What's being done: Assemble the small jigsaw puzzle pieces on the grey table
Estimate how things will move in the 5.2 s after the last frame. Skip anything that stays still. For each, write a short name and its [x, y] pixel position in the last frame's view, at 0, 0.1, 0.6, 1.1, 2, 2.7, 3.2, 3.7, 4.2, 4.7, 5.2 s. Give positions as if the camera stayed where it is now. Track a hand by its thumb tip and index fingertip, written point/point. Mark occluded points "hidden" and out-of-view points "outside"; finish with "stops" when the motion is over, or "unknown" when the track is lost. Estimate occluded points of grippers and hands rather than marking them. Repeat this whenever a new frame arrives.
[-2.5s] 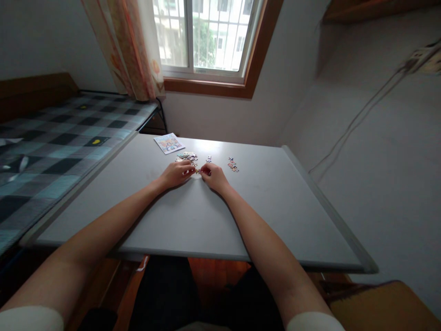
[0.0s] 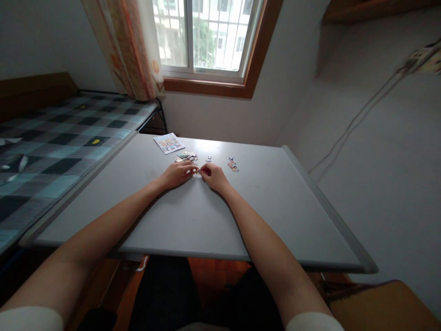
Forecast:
small orange-toned jigsaw piece: [198, 171] [198, 171] [197, 171] [199, 171] [240, 163] [235, 166] [235, 166] [235, 166] hidden hidden hidden
small multicoloured jigsaw piece: hidden hidden hidden hidden hidden hidden [179, 164] [185, 165] [195, 170] stops
left hand: [193, 172]/[198, 171] [193, 172]/[198, 171] [194, 173]/[197, 171] [196, 174]/[197, 172] [193, 171]/[197, 169] [188, 168]/[180, 165] [187, 167]/[179, 168] [188, 164]/[185, 169] [194, 169]/[193, 174] [196, 174]/[198, 167] [196, 174]/[197, 171]
right hand: [202, 173]/[200, 173] [202, 173]/[199, 173] [215, 167]/[211, 165] [200, 172]/[198, 171] [242, 159]/[239, 157] [210, 170]/[204, 170] [209, 171]/[204, 171] [208, 170]/[203, 171] [198, 175]/[197, 177] [200, 171]/[200, 174] [200, 172]/[199, 174]

